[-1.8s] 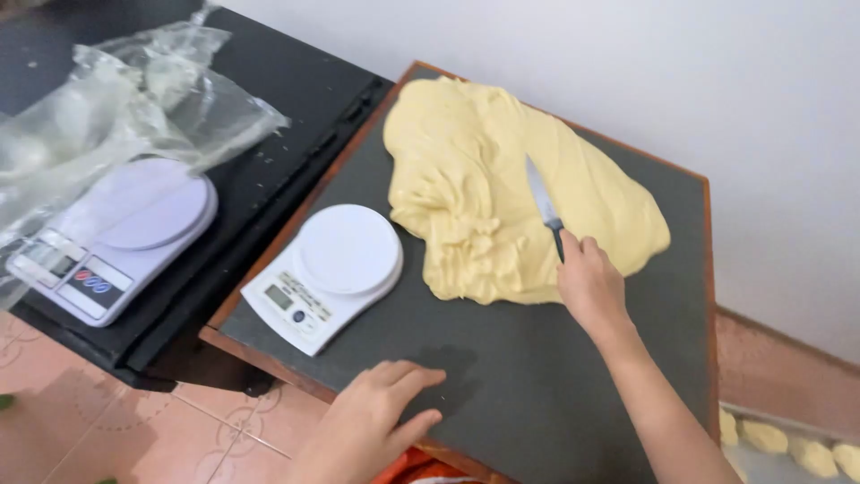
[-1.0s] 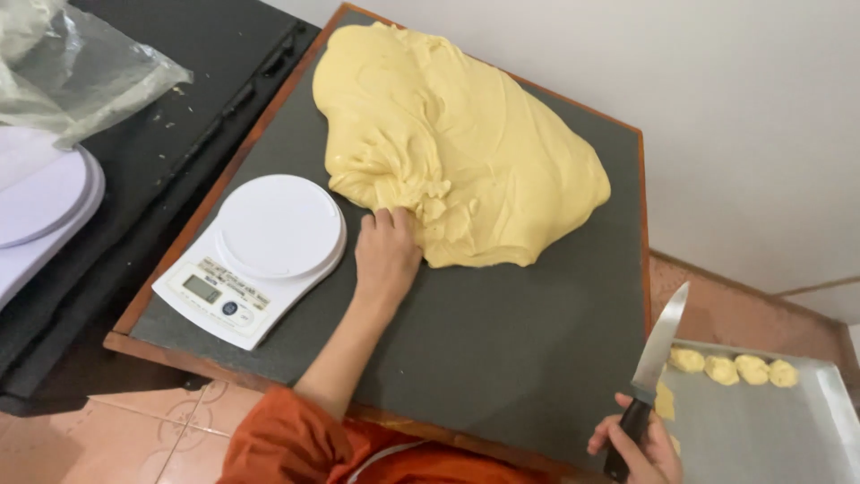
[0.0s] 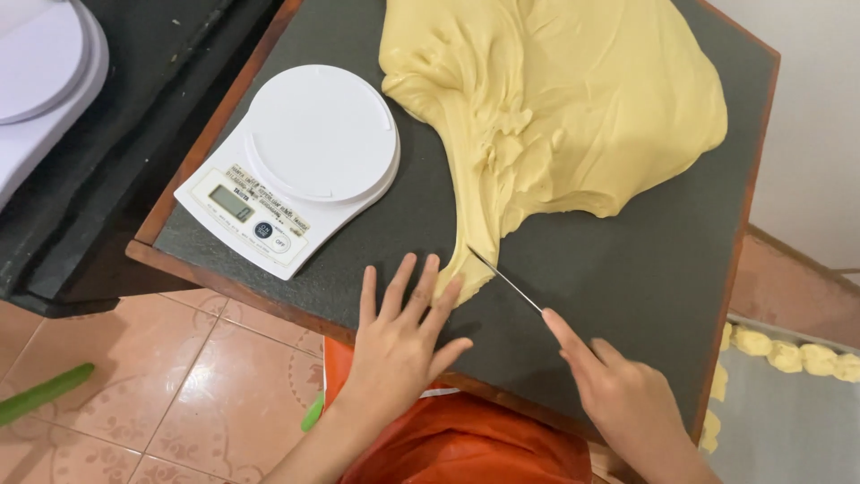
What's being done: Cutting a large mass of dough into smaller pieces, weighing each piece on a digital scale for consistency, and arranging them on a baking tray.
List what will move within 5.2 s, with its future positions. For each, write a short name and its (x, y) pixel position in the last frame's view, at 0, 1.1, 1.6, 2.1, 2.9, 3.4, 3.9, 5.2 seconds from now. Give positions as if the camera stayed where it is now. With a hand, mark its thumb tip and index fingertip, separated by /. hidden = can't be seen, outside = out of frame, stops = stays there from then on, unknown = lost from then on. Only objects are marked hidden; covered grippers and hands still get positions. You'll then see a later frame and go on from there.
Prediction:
black-handled knife: (531, 302) (594, 310) (615, 299) (631, 296) (560, 342) (604, 291) (585, 295) (504, 324)
yellow dough piece: (464, 278) (442, 264) (355, 142) (338, 153) (338, 153) (338, 153) (354, 146) (322, 130)
yellow dough piece: hidden hidden hidden hidden (464, 283) (416, 287) (343, 137) hidden
left hand: (466, 339)/(454, 277) (469, 312)/(456, 262) (386, 149)/(371, 127) (484, 216)/(493, 200) (467, 302)/(429, 247) (445, 281)/(438, 274) (356, 143)/(338, 132) (479, 264)/(455, 242)
right hand: (563, 354)/(547, 301) (587, 364)/(598, 323) (608, 349)/(631, 311) (619, 353)/(639, 316) (590, 389)/(588, 347) (604, 340)/(624, 300) (589, 347)/(602, 312) (526, 350)/(530, 307)

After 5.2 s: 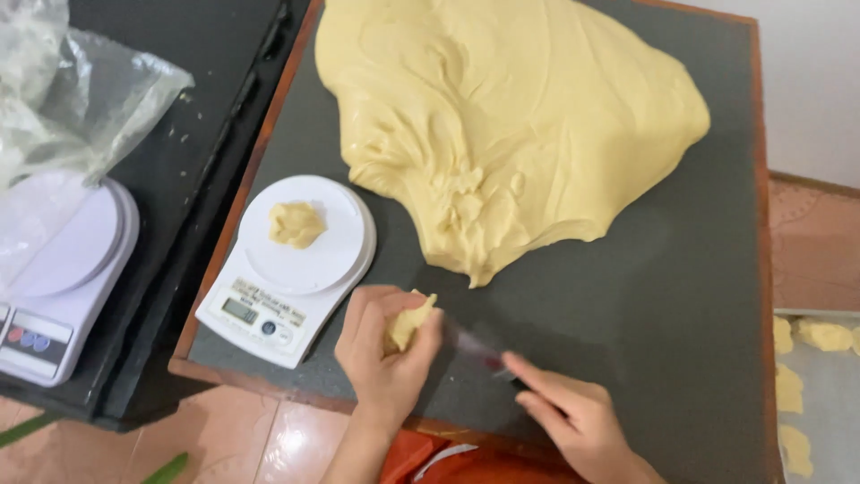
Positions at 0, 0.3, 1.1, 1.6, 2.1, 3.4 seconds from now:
black-handled knife: (494, 363) (598, 282) (565, 289) (558, 298) (489, 280) (576, 284)
yellow dough piece: (296, 223) (296, 223) (307, 213) (279, 235) stops
left hand: (443, 315)/(415, 300) (390, 339)/(391, 322) (306, 221)/(283, 210) (495, 260)/(471, 254) (455, 291)/(452, 280) (289, 258)/(260, 280)
right hand: (523, 386)/(516, 342) (599, 345)/(609, 299) (578, 346)/(590, 305) (569, 350)/(582, 309) (518, 333)/(520, 290) (590, 338)/(604, 298)

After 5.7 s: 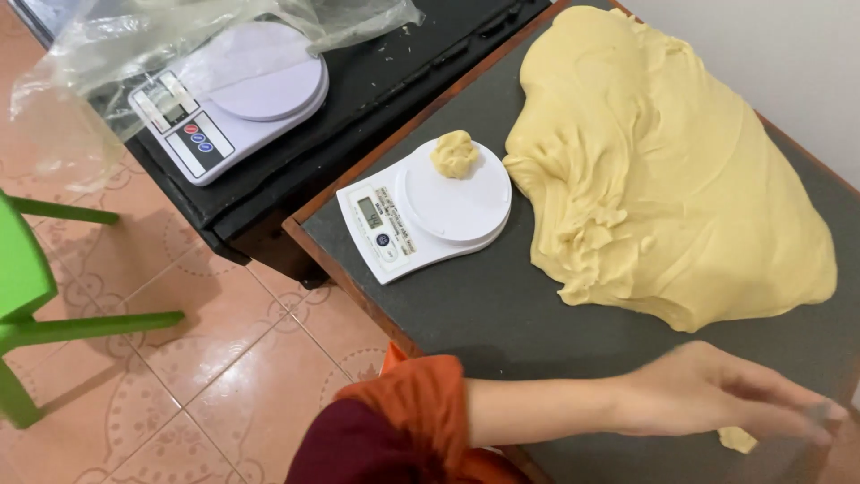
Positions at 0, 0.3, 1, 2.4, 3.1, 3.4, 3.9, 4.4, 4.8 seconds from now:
black-handled knife: hidden (715, 431) outside (513, 333) (680, 379) (658, 294) (559, 230) (558, 315) (647, 204)
yellow dough piece: (454, 153) (454, 153) (766, 463) outside stops
yellow dough piece: hidden hidden hidden (502, 213) (458, 197) (458, 197) (458, 197) (458, 197) (469, 183)
yellow dough piece: hidden hidden hidden hidden hidden (552, 243) (568, 283) (532, 377) (513, 318)
left hand: (769, 410)/(780, 402) (511, 216)/(512, 198) (739, 443)/(765, 421) (536, 245)/(537, 199) (618, 210)/(633, 199) (576, 248)/(581, 230) (570, 295)/(584, 280) (511, 350)/(527, 311) (456, 186)/(460, 160)

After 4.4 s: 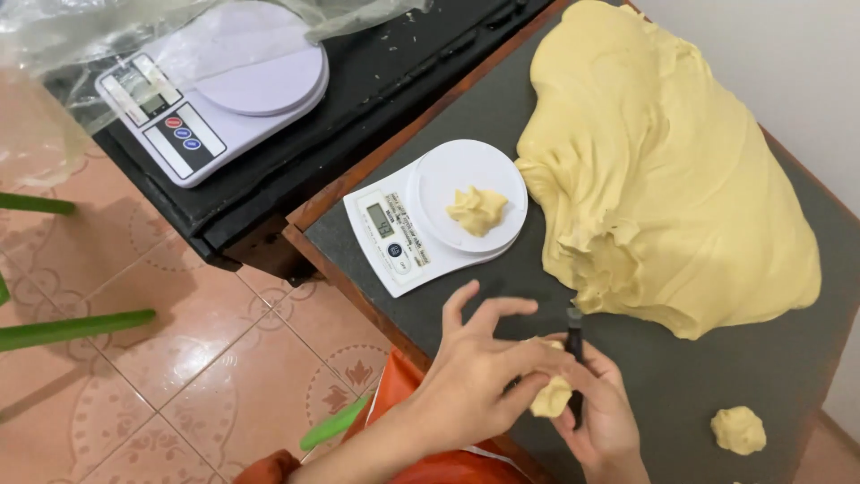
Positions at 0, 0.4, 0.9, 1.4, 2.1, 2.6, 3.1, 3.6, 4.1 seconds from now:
black-handled knife: (575, 327) (676, 222) (689, 237) (610, 300) (664, 379) outside outside (687, 335) (562, 237)
yellow dough piece: (477, 210) (488, 191) (477, 188) stops
yellow dough piece: (551, 390) (528, 330) (503, 265) (518, 238) (461, 317) outside outside stops
left hand: (547, 374)/(566, 335) (479, 196)/(483, 169) (549, 263)/(550, 247) (578, 241)/(577, 231) (500, 354)/(503, 306) outside (590, 231)/(615, 215) (578, 227)/(604, 206) (574, 271)/(583, 258)
right hand: (572, 354)/(546, 341) (610, 266)/(611, 258) (629, 291)/(650, 266) (605, 354)/(641, 317) (650, 435)/(688, 408) outside outside (657, 394)/(695, 360) (578, 316)/(589, 269)

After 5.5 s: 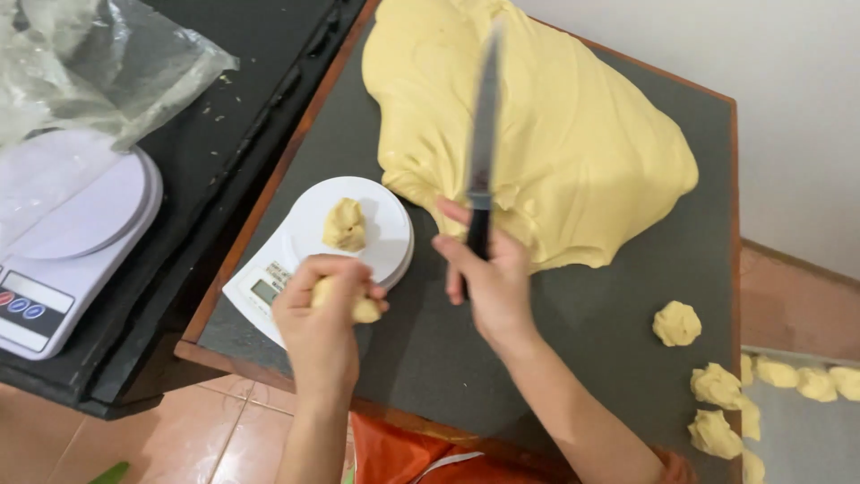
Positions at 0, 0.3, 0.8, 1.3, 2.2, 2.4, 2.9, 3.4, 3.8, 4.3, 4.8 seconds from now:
black-handled knife: (482, 161) (623, 243) (464, 239) (605, 323) outside (828, 439) (562, 240) (504, 276) (499, 264) (459, 284) (520, 246)
yellow dough piece: (349, 301) (380, 291) (427, 277) (399, 346) (729, 470) stops
yellow dough piece: hidden hidden hidden hidden hidden hidden (539, 262) (556, 327) (539, 376) (493, 361) (459, 349)
left hand: (349, 270)/(369, 266) (465, 238)/(465, 234) (461, 255)/(455, 251) (453, 357)/(428, 310) (558, 244)/(574, 203) (567, 209)/(589, 189) (535, 281)/(534, 266) (555, 344)/(552, 330) (536, 379)/(553, 360) (528, 408)/(513, 334) (459, 349)/(438, 259)
right hand: (447, 243)/(447, 211) (589, 299)/(580, 273) (487, 302)/(492, 250) (615, 392)/(633, 341) outside (782, 470)/(775, 458) (565, 303)/(588, 261) (542, 349)/(542, 305) (478, 365)/(470, 314) (469, 364)/(464, 317) (507, 330)/(515, 290)

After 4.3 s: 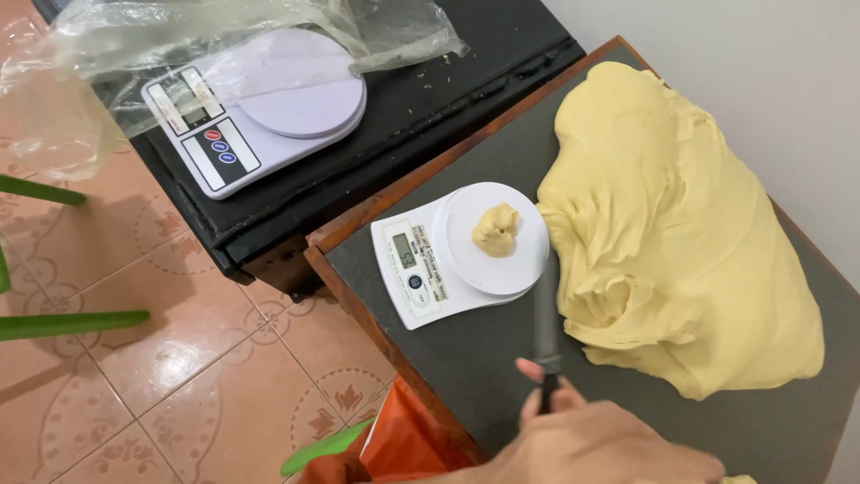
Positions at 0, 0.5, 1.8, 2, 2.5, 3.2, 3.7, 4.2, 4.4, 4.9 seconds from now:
black-handled knife: (547, 336) (635, 335) (567, 413) (560, 417) (558, 424) (601, 423) (602, 419) (601, 417) (605, 417) (659, 425)
yellow dough piece: (496, 229) (496, 229) (496, 229) (496, 229) (496, 229) (496, 229) (496, 229) (524, 307) (511, 232) (523, 243)
yellow dough piece: (624, 430) (576, 399) (561, 384) (548, 381) (429, 270) (552, 235) (569, 400) (563, 399) stops
left hand: outside/(685, 419) (571, 398)/(591, 308) (553, 405)/(558, 353) (537, 398)/(544, 366) (433, 238)/(438, 241) (545, 248)/(557, 216) (552, 414)/(586, 375) (534, 314)/(562, 294) (518, 240)/(544, 213) (554, 411)/(583, 390)
right hand: (524, 413)/(532, 367) (582, 404)/(607, 372) outside/(591, 451) outside/(581, 444) outside/(577, 444) outside/(617, 450) (587, 475)/(615, 435) (584, 481)/(614, 440) (588, 477)/(619, 438) (637, 473)/(676, 447)

